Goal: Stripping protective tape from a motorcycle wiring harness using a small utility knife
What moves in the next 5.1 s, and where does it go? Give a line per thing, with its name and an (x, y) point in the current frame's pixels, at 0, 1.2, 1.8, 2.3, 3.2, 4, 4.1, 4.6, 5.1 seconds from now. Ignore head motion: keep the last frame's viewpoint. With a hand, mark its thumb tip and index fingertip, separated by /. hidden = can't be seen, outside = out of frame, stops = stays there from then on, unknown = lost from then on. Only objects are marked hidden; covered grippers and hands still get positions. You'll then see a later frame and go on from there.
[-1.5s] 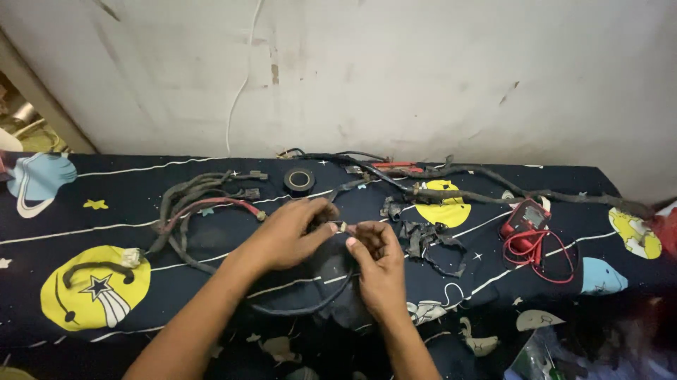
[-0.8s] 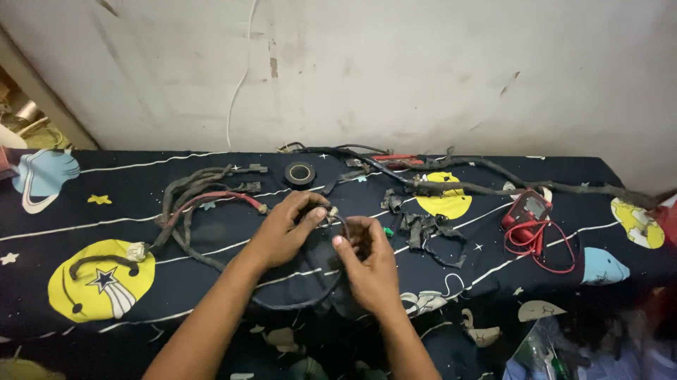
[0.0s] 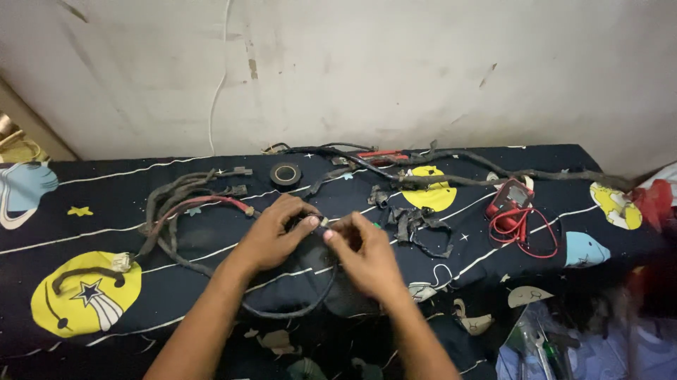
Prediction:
red utility knife: (379, 155) (365, 156) (369, 151) (375, 143) (372, 208) (369, 227) (370, 229) (366, 234) (365, 235)
small beige tape scrap: (325, 222) (336, 213) (336, 213) (335, 213) (333, 215) stops
left hand: (318, 220)/(319, 218) (334, 210)/(333, 212) (333, 208)/(331, 211) (329, 208)/(327, 212) (328, 209)/(325, 216) (325, 209)/(321, 219) (325, 210)/(322, 220) (325, 210)/(318, 220) (324, 207)/(313, 223)
right hand: (325, 238)/(332, 233) (370, 162)/(371, 153) (372, 157)/(373, 150) (380, 148)/(379, 144) (375, 218)/(370, 210) (363, 240)/(363, 223) (367, 240)/(364, 227) (362, 247)/(356, 222) (361, 248)/(355, 222)

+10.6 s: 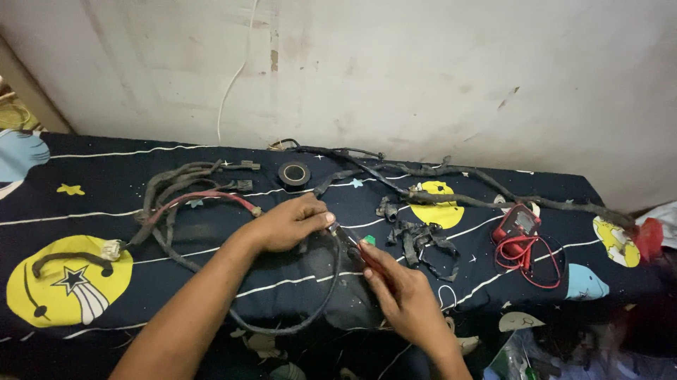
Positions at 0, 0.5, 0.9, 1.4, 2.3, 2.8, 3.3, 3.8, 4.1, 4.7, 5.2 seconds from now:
red utility knife: (370, 260) (370, 259) (369, 260) (365, 258) (361, 258) (360, 259) (360, 264) (372, 262) (367, 258) (365, 257) (356, 254)

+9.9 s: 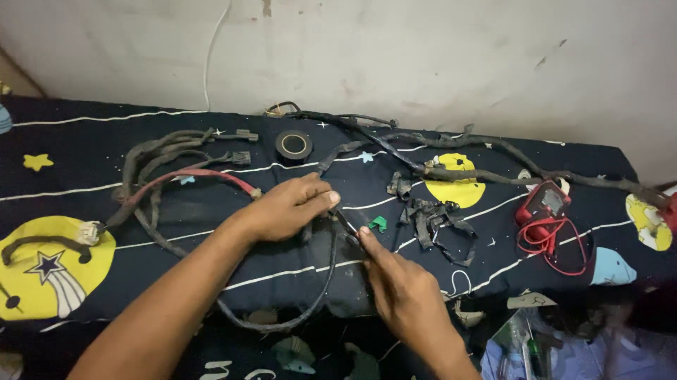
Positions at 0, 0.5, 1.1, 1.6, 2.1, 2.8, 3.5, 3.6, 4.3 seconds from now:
red utility knife: (362, 244) (363, 243) (362, 242) (363, 241) (362, 242) (362, 242) (377, 244) (370, 238) (354, 230)
left hand: (336, 196)/(315, 213) (336, 198)/(317, 214) (336, 197)/(313, 213) (336, 197)/(314, 214) (335, 197)/(313, 212) (333, 190)/(328, 206) (333, 190)/(316, 212) (333, 190)/(320, 212) (328, 190)/(323, 206)
right hand: (368, 270)/(363, 232) (367, 271)/(360, 233) (368, 270)/(361, 232) (369, 271)/(362, 232) (366, 273)/(361, 232) (370, 271)/(360, 234) (373, 266)/(372, 228) (373, 260)/(368, 220) (359, 242)/(368, 221)

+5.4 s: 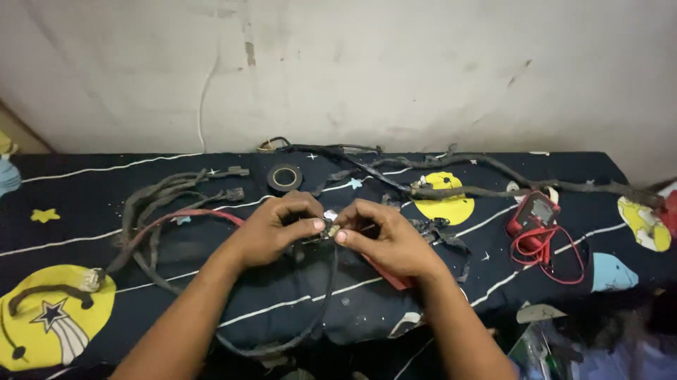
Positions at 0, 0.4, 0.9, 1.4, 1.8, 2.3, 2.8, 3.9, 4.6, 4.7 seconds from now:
black motorcycle wiring harness: (335, 247) (339, 247) (341, 250) (339, 249) (332, 245) (326, 241) (327, 242) (323, 221) (326, 204) (326, 208)
small beige tape scrap: (333, 230) (338, 230) (340, 235) (339, 233) (341, 226) (350, 213) (355, 216) hidden hidden hidden
left hand: (325, 226)/(320, 231) (327, 228)/(324, 233) (326, 227)/(323, 239) (324, 226)/(319, 238) (320, 226)/(319, 233) (316, 220)/(316, 219) (318, 224)/(313, 224) (305, 206)/(307, 200) (303, 191)/(312, 185) (309, 194)/(313, 186)
right hand: (336, 238)/(340, 233) (339, 238)/(345, 233) (341, 239)/(344, 238) (338, 238)/(346, 234) (340, 231)/(345, 226) (351, 217)/(351, 207) (357, 222)/(354, 214) (318, 206)/(319, 213) (324, 190)/(324, 193) (323, 193)/(324, 195)

